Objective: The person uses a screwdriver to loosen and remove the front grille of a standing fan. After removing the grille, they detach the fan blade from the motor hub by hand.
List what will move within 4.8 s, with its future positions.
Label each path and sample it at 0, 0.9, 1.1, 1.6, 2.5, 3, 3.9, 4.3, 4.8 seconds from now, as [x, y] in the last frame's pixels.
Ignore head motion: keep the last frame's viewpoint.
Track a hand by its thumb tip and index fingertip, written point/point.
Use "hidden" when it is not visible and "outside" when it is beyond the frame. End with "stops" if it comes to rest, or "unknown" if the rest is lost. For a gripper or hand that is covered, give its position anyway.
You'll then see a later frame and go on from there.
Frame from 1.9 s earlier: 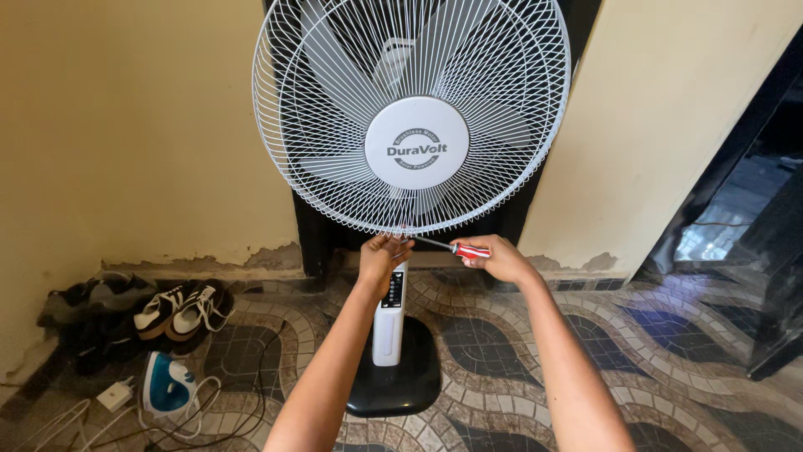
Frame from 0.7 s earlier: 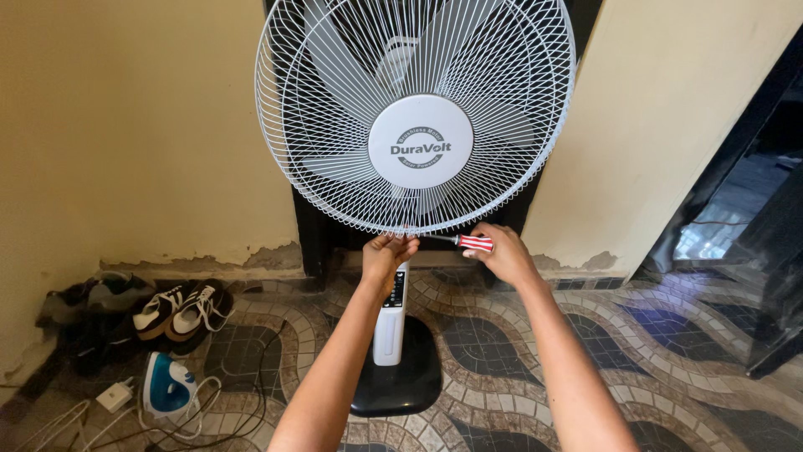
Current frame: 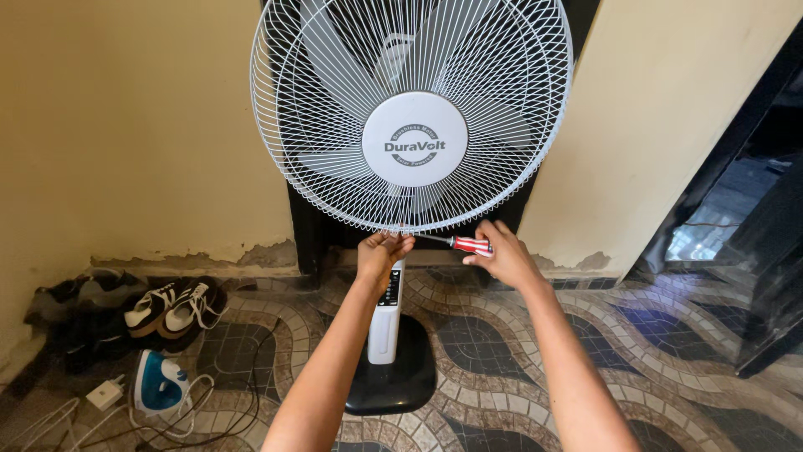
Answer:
screwdriver with stars-and-stripes handle: [458, 244] [458, 240] [460, 241] [459, 247] [463, 233] [463, 228] [463, 228] [463, 232] [459, 238]
right hand: [464, 260]/[482, 239] [476, 249]/[477, 235] [475, 254]/[478, 238] [479, 262]/[472, 247] [482, 242]/[491, 226] [495, 220]/[494, 215] [499, 229]/[494, 210] [497, 221]/[490, 234] [499, 224]/[489, 226]

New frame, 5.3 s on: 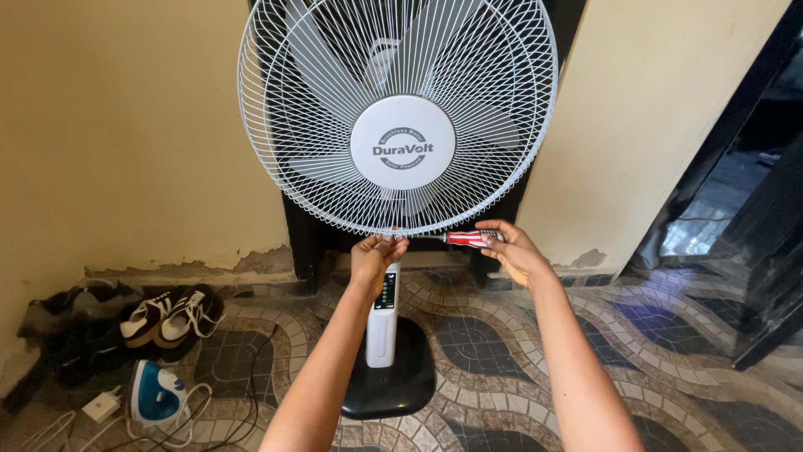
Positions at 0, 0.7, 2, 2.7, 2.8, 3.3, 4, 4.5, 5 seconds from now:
right hand: [484, 238]/[478, 228] [488, 227]/[485, 245] [480, 251]/[479, 241] [484, 241]/[479, 235] [490, 234]/[483, 235] [487, 243]/[481, 231] [484, 249]/[480, 237] [488, 237]/[484, 236] [486, 261]/[476, 248]

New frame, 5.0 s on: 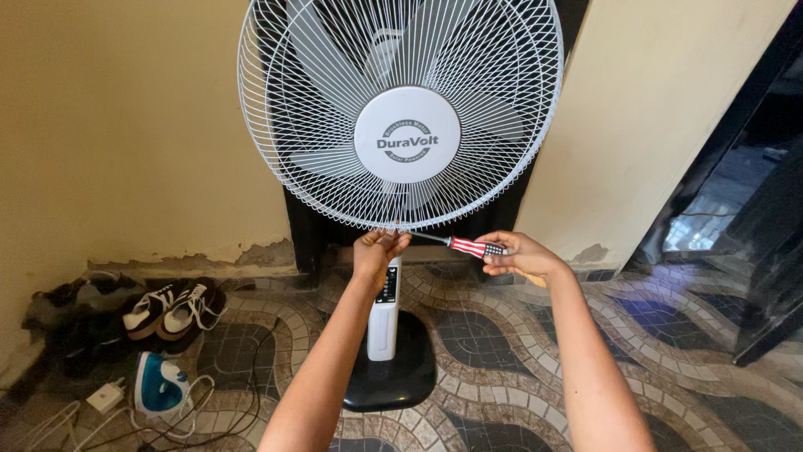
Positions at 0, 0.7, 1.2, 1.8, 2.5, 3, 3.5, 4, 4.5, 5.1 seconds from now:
screwdriver with stars-and-stripes handle: [457, 244] [455, 245] [479, 241] [541, 187] [534, 183] [507, 222] [458, 253] [453, 241] [454, 242] [456, 235]
left hand: [390, 231]/[398, 232] [389, 233]/[398, 234] [373, 236]/[371, 223] [292, 168]/[267, 150] [309, 175]/[273, 153] [250, 186]/[253, 168] [396, 241]/[400, 235] [391, 229]/[400, 226] stops
right hand: [488, 256]/[478, 243] [484, 253]/[478, 243] [505, 253]/[498, 249] [512, 189]/[517, 176] [501, 188]/[514, 170] [510, 192]/[504, 189] [468, 271]/[456, 254] [462, 256]/[451, 235] [463, 257]/[452, 236] [466, 248]/[476, 232]

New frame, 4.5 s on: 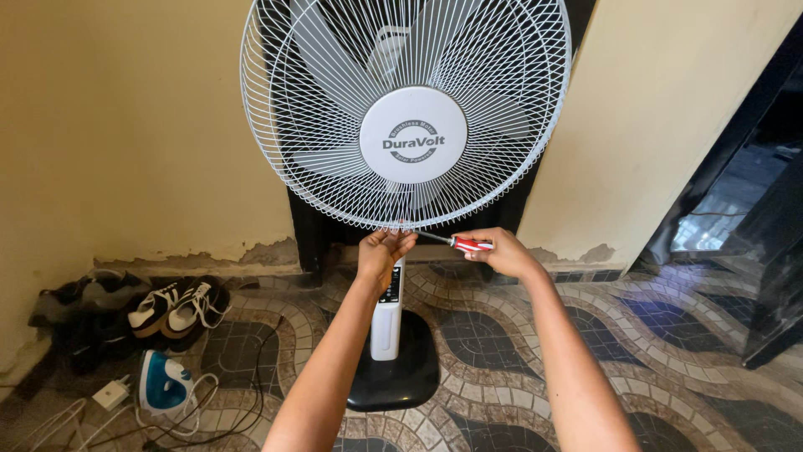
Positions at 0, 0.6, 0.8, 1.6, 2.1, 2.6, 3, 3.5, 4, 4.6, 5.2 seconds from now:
right hand: [467, 258]/[456, 236] [469, 249]/[480, 232] [476, 246]/[487, 230] [478, 249]/[494, 233] [478, 243]/[495, 224] [476, 240]/[490, 224] [479, 240]/[491, 223] [477, 249]/[486, 235] [483, 243]/[495, 221] [495, 225]/[490, 225] [489, 235]/[482, 232]

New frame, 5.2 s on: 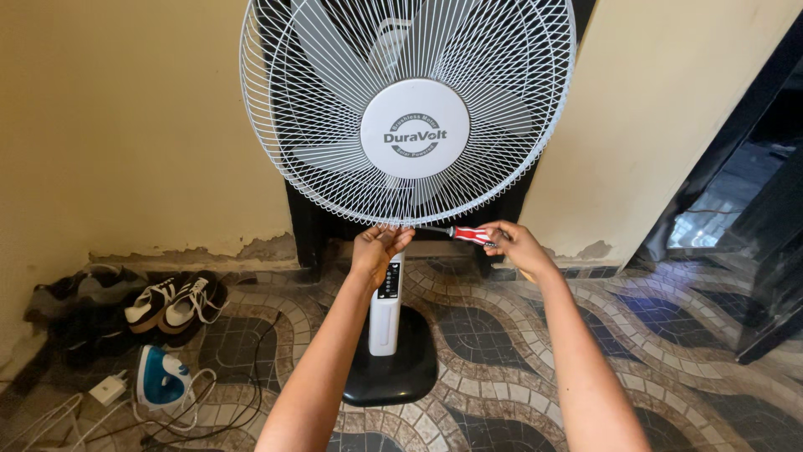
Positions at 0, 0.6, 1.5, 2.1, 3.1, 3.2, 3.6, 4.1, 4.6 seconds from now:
right hand: [487, 230]/[480, 228] [483, 241]/[486, 225] [476, 237]/[482, 227] [472, 248]/[487, 231] [478, 240]/[484, 221] [480, 239]/[487, 219] [469, 245]/[474, 232] stops

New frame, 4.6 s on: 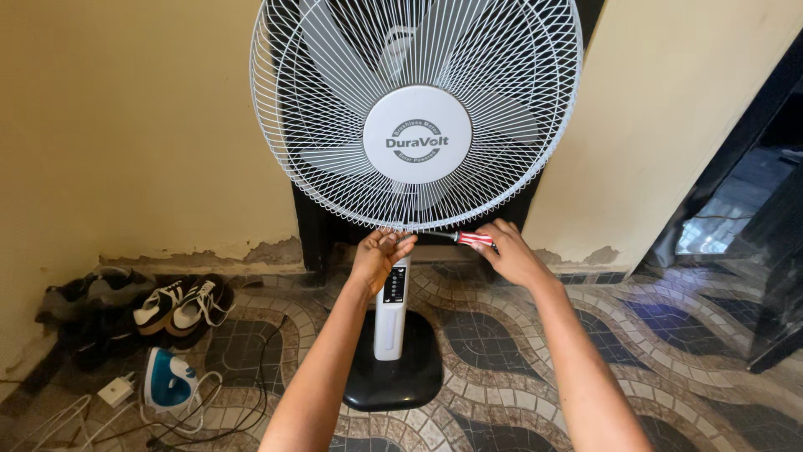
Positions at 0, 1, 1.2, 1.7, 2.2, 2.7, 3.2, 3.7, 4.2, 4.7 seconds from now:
screwdriver with stars-and-stripes handle: [463, 237] [466, 236] [469, 240] [564, 189] [565, 174] [500, 224] [463, 238] stops
left hand: [392, 234]/[399, 231] [393, 233]/[399, 234] [389, 239]/[393, 231] [305, 173]/[276, 153] [309, 175]/[281, 158] [373, 220]/[355, 197] [396, 229]/[401, 221] [396, 230]/[401, 230] stops
right hand: [472, 244]/[478, 230] [468, 244]/[488, 229] [475, 247]/[495, 237] [526, 194]/[528, 176] [516, 178]/[527, 167] [487, 240]/[495, 237] [469, 252]/[467, 235] [468, 251]/[464, 233] [466, 248]/[467, 232] [462, 252]/[467, 237]

